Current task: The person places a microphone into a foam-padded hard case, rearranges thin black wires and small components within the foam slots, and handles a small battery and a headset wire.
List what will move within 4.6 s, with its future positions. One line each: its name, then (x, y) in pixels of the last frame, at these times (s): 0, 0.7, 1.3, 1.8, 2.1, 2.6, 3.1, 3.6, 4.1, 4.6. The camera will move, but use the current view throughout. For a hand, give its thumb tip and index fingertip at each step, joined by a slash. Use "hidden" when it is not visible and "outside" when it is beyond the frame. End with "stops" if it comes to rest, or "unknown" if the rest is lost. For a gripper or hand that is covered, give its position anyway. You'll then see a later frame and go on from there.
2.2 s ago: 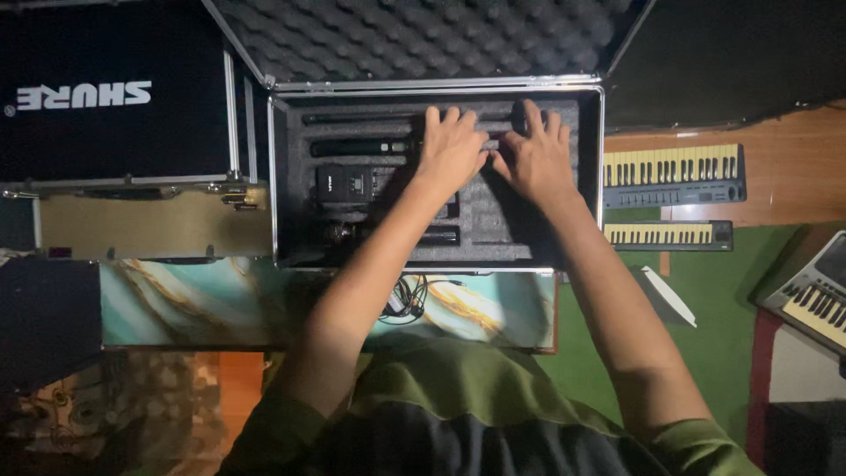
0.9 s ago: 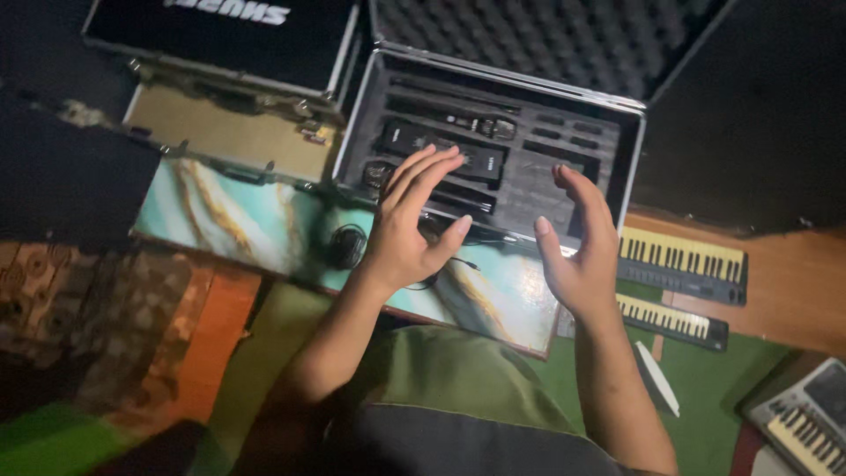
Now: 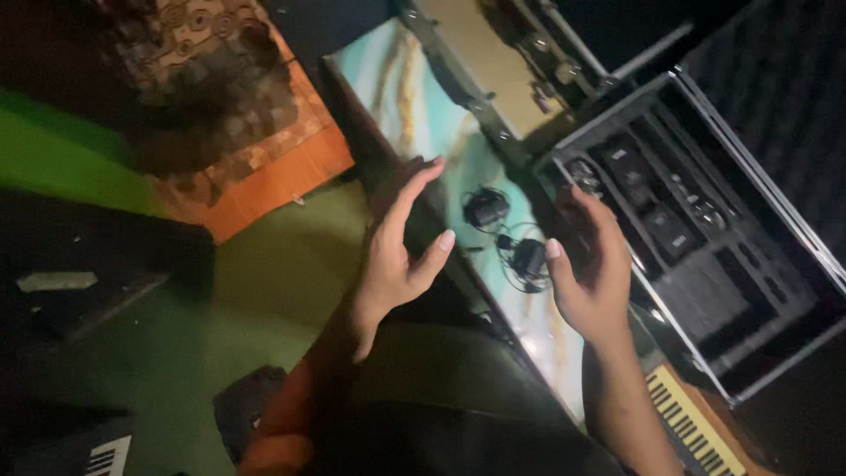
black alkaline AA battery: (541, 100) (541, 100) (541, 100) (541, 100) (541, 100) (541, 100) (541, 100) (541, 100) (527, 87) (515, 64)
left hand: (448, 228)/(432, 167) (237, 143)/(217, 94) (281, 84)/(267, 39) (319, 34)/outside outside outside outside (504, 42)/(510, 39) (518, 49)/(522, 45) (504, 2)/(508, 5)
right hand: (552, 242)/(575, 193) (347, 170)/(361, 125) (387, 116)/(398, 77) (429, 77)/(447, 44) (422, 49)/(448, 20) (439, 12)/outside (463, 30)/(493, 24) (515, 68)/(535, 63) (528, 68)/(540, 67) (516, 27)/(520, 34)

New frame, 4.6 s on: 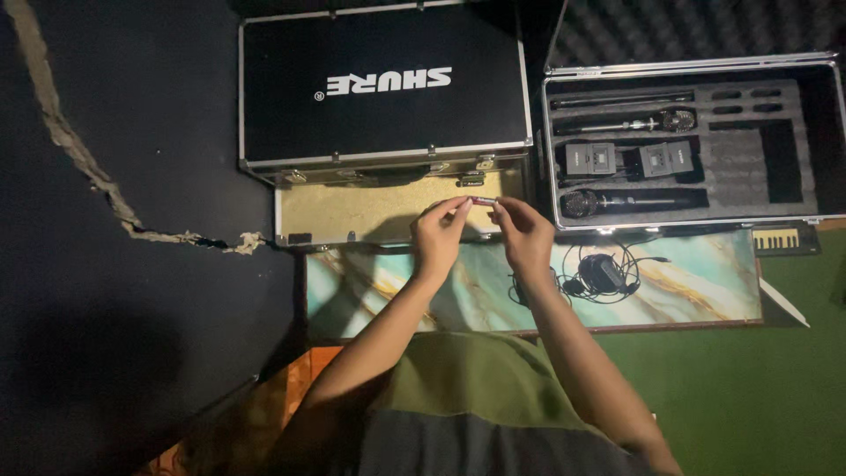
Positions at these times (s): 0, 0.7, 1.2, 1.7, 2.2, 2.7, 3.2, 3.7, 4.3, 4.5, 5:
black alkaline AA battery: (484, 201) (467, 286) (507, 319) (657, 383) (770, 450) (784, 440) (787, 374) (777, 308) (797, 268) (790, 256) (758, 196)
left hand: (467, 205)/(464, 198) (437, 314)/(433, 289) (491, 348)/(496, 328) (696, 422)/(706, 405) outside outside outside outside outside outside (823, 181)/(816, 173)
right hand: (495, 207)/(495, 202) (482, 318)/(484, 293) (532, 354)/(532, 331) (714, 438)/(721, 415) outside outside outside outside outside outside (843, 187)/(838, 171)

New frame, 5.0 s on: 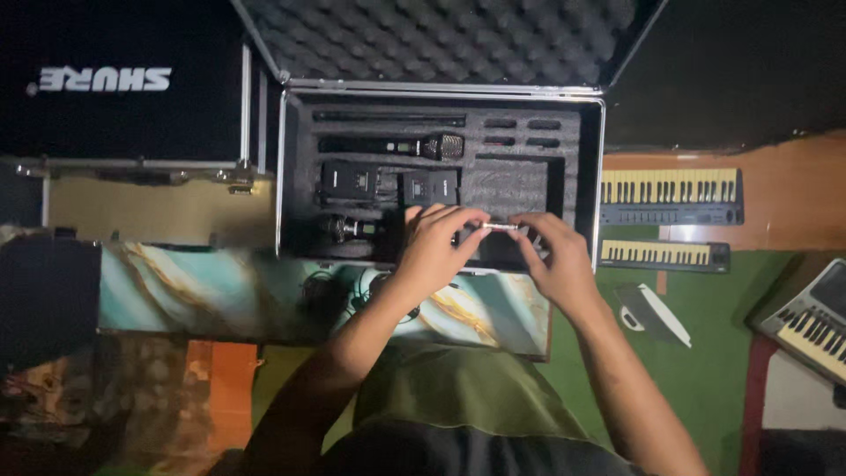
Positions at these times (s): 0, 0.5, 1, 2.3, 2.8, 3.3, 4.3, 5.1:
black alkaline AA battery: (500, 226) (510, 171) (512, 128) hidden hidden hidden (515, 100) (515, 100)
left hand: (484, 233)/(482, 222) (499, 166)/(497, 157) (501, 124)/(501, 114) (504, 135)/(502, 124) (503, 139)/(499, 128) (500, 143)/(494, 138) (476, 350)/(450, 293) outside
right hand: (517, 238)/(515, 219) (524, 169)/(524, 154) (527, 128)/(525, 113) (512, 138)/(520, 120) (508, 141)/(516, 128) (507, 145)/(517, 137) (543, 338)/(566, 289) (321, 460)/(285, 427)

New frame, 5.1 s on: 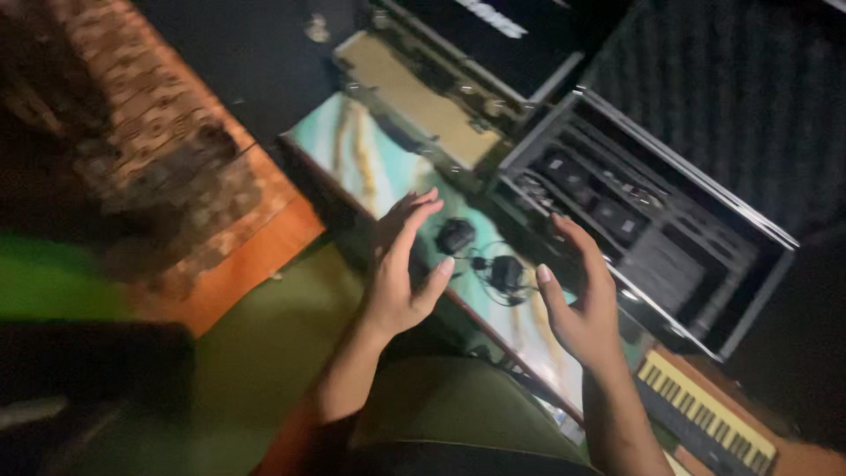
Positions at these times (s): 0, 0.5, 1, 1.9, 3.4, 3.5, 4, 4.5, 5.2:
black alkaline AA battery: (478, 127) (478, 127) (478, 127) (478, 127) (478, 127) (478, 127) (478, 115) (461, 95) (405, 80)
left hand: (450, 258)/(434, 204) (244, 249)/(225, 204) (223, 202)/(207, 166) (306, 80)/(306, 53) (455, 79)/(459, 77) (464, 77)/(467, 75) (470, 93)/(471, 91) (446, 66)/(446, 63) (383, 42)/(395, 45)
right hand: (541, 268)/(559, 221) (370, 240)/(373, 198) (346, 195)/(351, 158) (377, 98)/(393, 70) (478, 109)/(486, 109) (479, 109)/(487, 109) (480, 108)/(485, 110) (461, 85)/(465, 90) (394, 60)/(406, 56)

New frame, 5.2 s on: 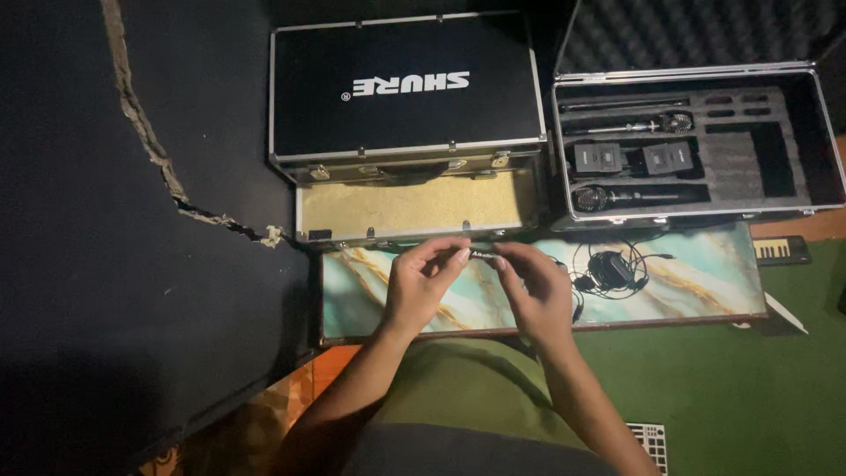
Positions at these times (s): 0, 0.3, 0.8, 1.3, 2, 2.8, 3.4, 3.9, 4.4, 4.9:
black alkaline AA battery: (482, 254) (493, 274) (584, 301) (768, 404) outside outside outside outside outside (820, 157)
left hand: (465, 259)/(469, 247) (473, 275)/(477, 263) (569, 305)/(574, 289) (764, 406)/(769, 390) outside outside outside outside outside (820, 158)/(809, 149)
right hand: (497, 266)/(498, 250) (506, 288)/(508, 270) (605, 322)/(610, 303) (792, 432)/(803, 415) outside outside outside outside outside (842, 165)/(840, 151)

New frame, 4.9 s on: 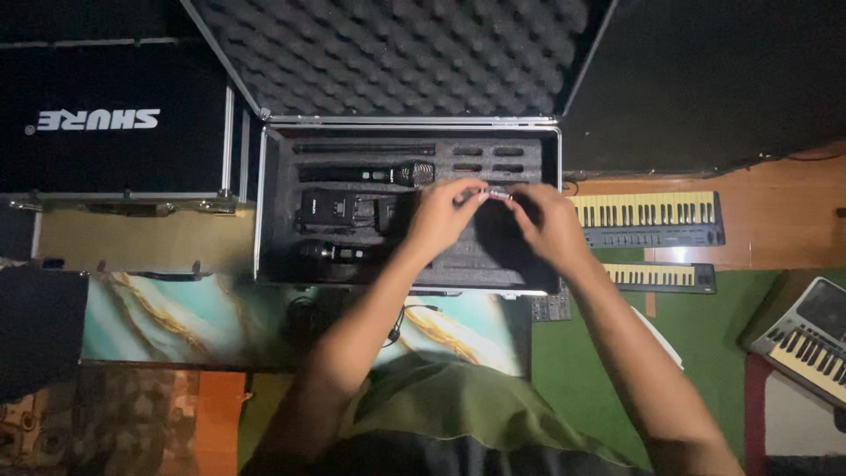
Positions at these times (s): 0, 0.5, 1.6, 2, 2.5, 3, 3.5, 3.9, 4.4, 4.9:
black alkaline AA battery: (497, 194) (498, 152) hidden hidden hidden (512, 144) (512, 144) (512, 144) hidden hidden
left hand: (485, 197)/(483, 184) (494, 157)/(493, 148) (498, 162)/(496, 155) (498, 165)/(496, 159) (498, 165)/(495, 154) (490, 183)/(489, 151) (471, 339)/(462, 288) (429, 414)/(404, 366) outside outside
right hand: (511, 207)/(513, 189) (522, 160)/(519, 145) (512, 165)/(520, 160) (507, 166)/(517, 164) (506, 168)/(517, 163) (520, 189)/(526, 160) (525, 333)/(541, 286) (513, 393)/(520, 347) (394, 455)/(366, 416) outside

